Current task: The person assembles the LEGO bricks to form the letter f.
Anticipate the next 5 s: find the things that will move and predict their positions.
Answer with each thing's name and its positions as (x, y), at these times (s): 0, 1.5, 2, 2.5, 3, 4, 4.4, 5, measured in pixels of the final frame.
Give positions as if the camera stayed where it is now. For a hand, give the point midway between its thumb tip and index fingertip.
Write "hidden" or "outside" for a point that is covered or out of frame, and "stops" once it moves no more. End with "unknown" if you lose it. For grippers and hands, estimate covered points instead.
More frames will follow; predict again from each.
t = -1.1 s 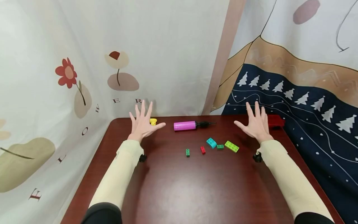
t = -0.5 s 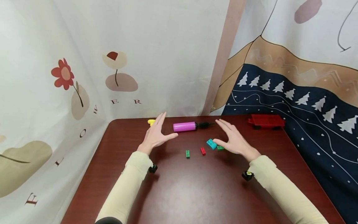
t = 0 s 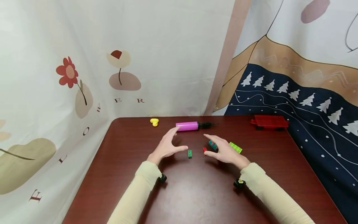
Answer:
small red LEGO brick: (205, 150) (198, 148) (193, 149) stops
left hand: (179, 137) (188, 152) stops
right hand: (199, 144) (192, 148) (187, 150) (186, 149) (186, 150) (204, 146) (225, 143) (227, 148)

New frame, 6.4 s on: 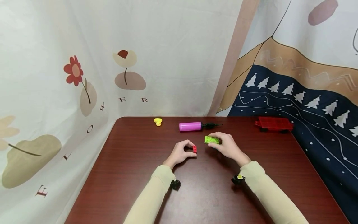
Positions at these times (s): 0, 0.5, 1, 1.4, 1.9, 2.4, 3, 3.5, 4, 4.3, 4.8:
lime green LEGO plate: (212, 140) (198, 148) stops
small green LEGO brick: (226, 149) (226, 149) (226, 149) (226, 149) (226, 149) (226, 149) (226, 149) (226, 149) (223, 150) (220, 152) (217, 151)
right hand: (203, 141) (189, 148) (189, 148) (188, 149) (188, 149) (187, 148) (197, 144) (221, 148) (219, 152) (216, 152) (210, 152)

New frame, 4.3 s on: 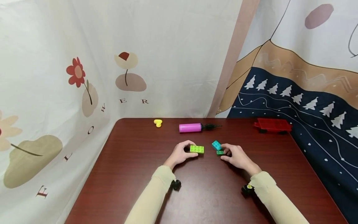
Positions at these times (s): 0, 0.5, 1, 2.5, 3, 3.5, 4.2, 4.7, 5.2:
small green LEGO brick: (220, 152) (217, 152) (212, 147) (196, 146) stops
right hand: (216, 153) (210, 152) (205, 148) (189, 147) (189, 147) (189, 147) (188, 148) (189, 147) (206, 140)

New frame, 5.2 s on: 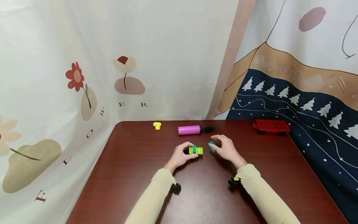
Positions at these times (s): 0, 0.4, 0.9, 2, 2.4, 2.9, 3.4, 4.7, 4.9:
turquoise LEGO brick: (212, 146) (212, 146) (213, 144) (198, 146) stops
right hand: (206, 142) (205, 145) (204, 143) (190, 145) (189, 147) stops

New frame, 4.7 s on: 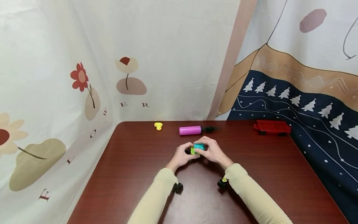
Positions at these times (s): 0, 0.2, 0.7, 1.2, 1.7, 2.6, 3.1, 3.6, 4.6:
turquoise LEGO brick: (199, 147) (199, 147) (199, 147) (198, 147) (201, 143) (202, 141) (201, 140) (200, 140) (200, 143)
right hand: (189, 148) (189, 148) (189, 148) (188, 147) (193, 142) (197, 140) (196, 141) (196, 143) (197, 145)

